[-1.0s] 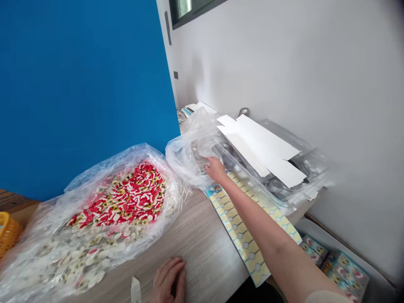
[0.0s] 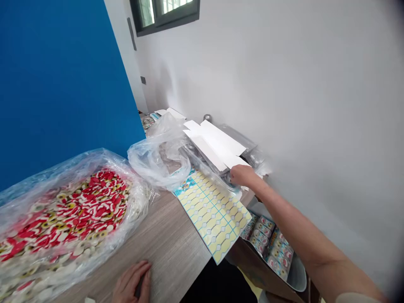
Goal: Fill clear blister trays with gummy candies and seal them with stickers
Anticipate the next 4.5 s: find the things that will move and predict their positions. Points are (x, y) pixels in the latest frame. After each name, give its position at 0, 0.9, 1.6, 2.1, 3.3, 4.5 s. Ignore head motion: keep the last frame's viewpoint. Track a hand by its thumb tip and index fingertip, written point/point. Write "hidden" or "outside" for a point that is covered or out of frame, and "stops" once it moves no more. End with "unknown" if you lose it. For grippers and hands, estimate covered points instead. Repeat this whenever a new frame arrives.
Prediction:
stack of clear blister trays: hidden (143, 261) (138, 275) (131, 276) stops
right hand: (235, 178)/(233, 177) (147, 259)/(154, 259) (141, 268)/(147, 268) (136, 267)/(145, 270) (139, 269)/(145, 272) (137, 263)/(143, 268)

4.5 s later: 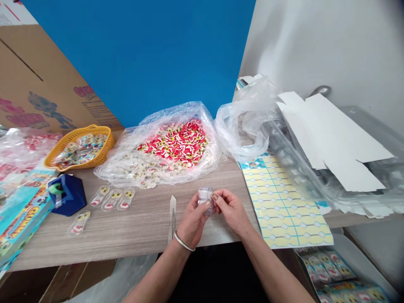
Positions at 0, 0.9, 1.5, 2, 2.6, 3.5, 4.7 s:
right hand: (213, 195)/(213, 201) (213, 200)/(213, 205) (231, 178)/(230, 182) (212, 199)/(212, 202) (213, 196)/(214, 199) (213, 197)/(213, 200) (212, 198)/(213, 202)

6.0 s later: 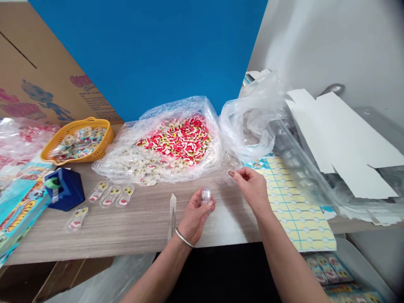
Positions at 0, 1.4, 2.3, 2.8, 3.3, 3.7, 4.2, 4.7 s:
clear blister tray: hidden hidden hidden hidden (215, 190) (218, 180) hidden hidden
clear blister tray: hidden hidden hidden hidden hidden hidden (214, 193) (224, 169)
left hand: (213, 202)/(207, 191) (215, 202)/(208, 189) (214, 200)/(212, 193) (210, 194)/(209, 192) (211, 196)/(210, 190) (214, 199)/(209, 189) (211, 195)/(210, 189) (209, 194)/(208, 188)
right hand: (228, 176)/(231, 182) (217, 193)/(215, 195) (215, 197)/(214, 201) (222, 182)/(223, 186) (215, 193)/(216, 197) (222, 185)/(222, 184) (215, 192)/(216, 196) (210, 191)/(210, 195)

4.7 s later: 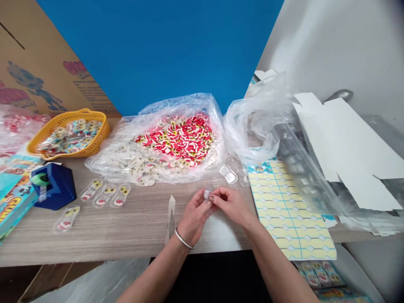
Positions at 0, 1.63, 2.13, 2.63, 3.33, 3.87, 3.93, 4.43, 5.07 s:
clear blister tray: hidden hidden hidden hidden (210, 202) (193, 201) (190, 196) (190, 190) (189, 190)
clear blister tray: hidden hidden (218, 192) (229, 190) hidden hidden hidden hidden hidden
right hand: (213, 196)/(213, 200) (209, 198)/(210, 204) (222, 185)/(225, 190) (230, 186)/(229, 191) (215, 209)/(219, 215) (210, 207)/(214, 217) (211, 202)/(215, 212) (198, 154)/(192, 154) (197, 164)/(191, 158)

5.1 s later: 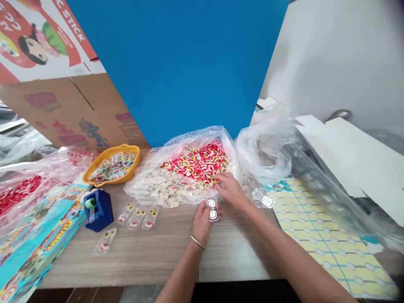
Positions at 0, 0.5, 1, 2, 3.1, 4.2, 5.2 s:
yellow eyes gummy: (215, 180) (210, 206) (207, 204) (210, 203) (212, 206) (208, 207) (208, 207)
right hand: (217, 185)/(211, 180) (214, 211)/(205, 204) (212, 204)/(210, 205) (217, 203)/(215, 200) (217, 210)/(213, 209) (220, 208)/(217, 212) (222, 212)/(214, 212)

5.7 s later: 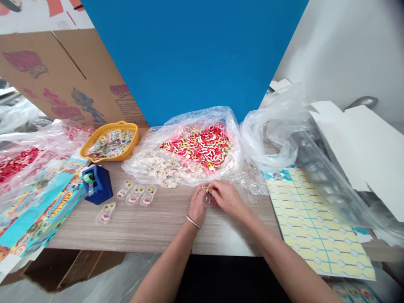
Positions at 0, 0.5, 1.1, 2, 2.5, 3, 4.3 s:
clear blister tray: (207, 195) (207, 195) (205, 190) (230, 201) (241, 203) (250, 202) (246, 201)
yellow eyes gummy: (206, 189) (205, 189) (204, 184) (230, 196) (240, 196) (250, 195) (246, 193)
red and white mouth gummy: hidden hidden (206, 165) (229, 207) (241, 209) (250, 207) (247, 208)
left hand: (207, 188)/(211, 186) (206, 188)/(210, 186) (201, 183)/(204, 182) (232, 196)/(232, 194) (241, 196)/(242, 195) (253, 194)/(249, 192) (239, 190)/(247, 190)
right hand: (212, 190)/(210, 193) (212, 190)/(209, 190) (208, 165)/(205, 165) (232, 218)/(227, 212) (274, 207)/(268, 202) (292, 166)/(285, 162) (255, 203)/(248, 197)

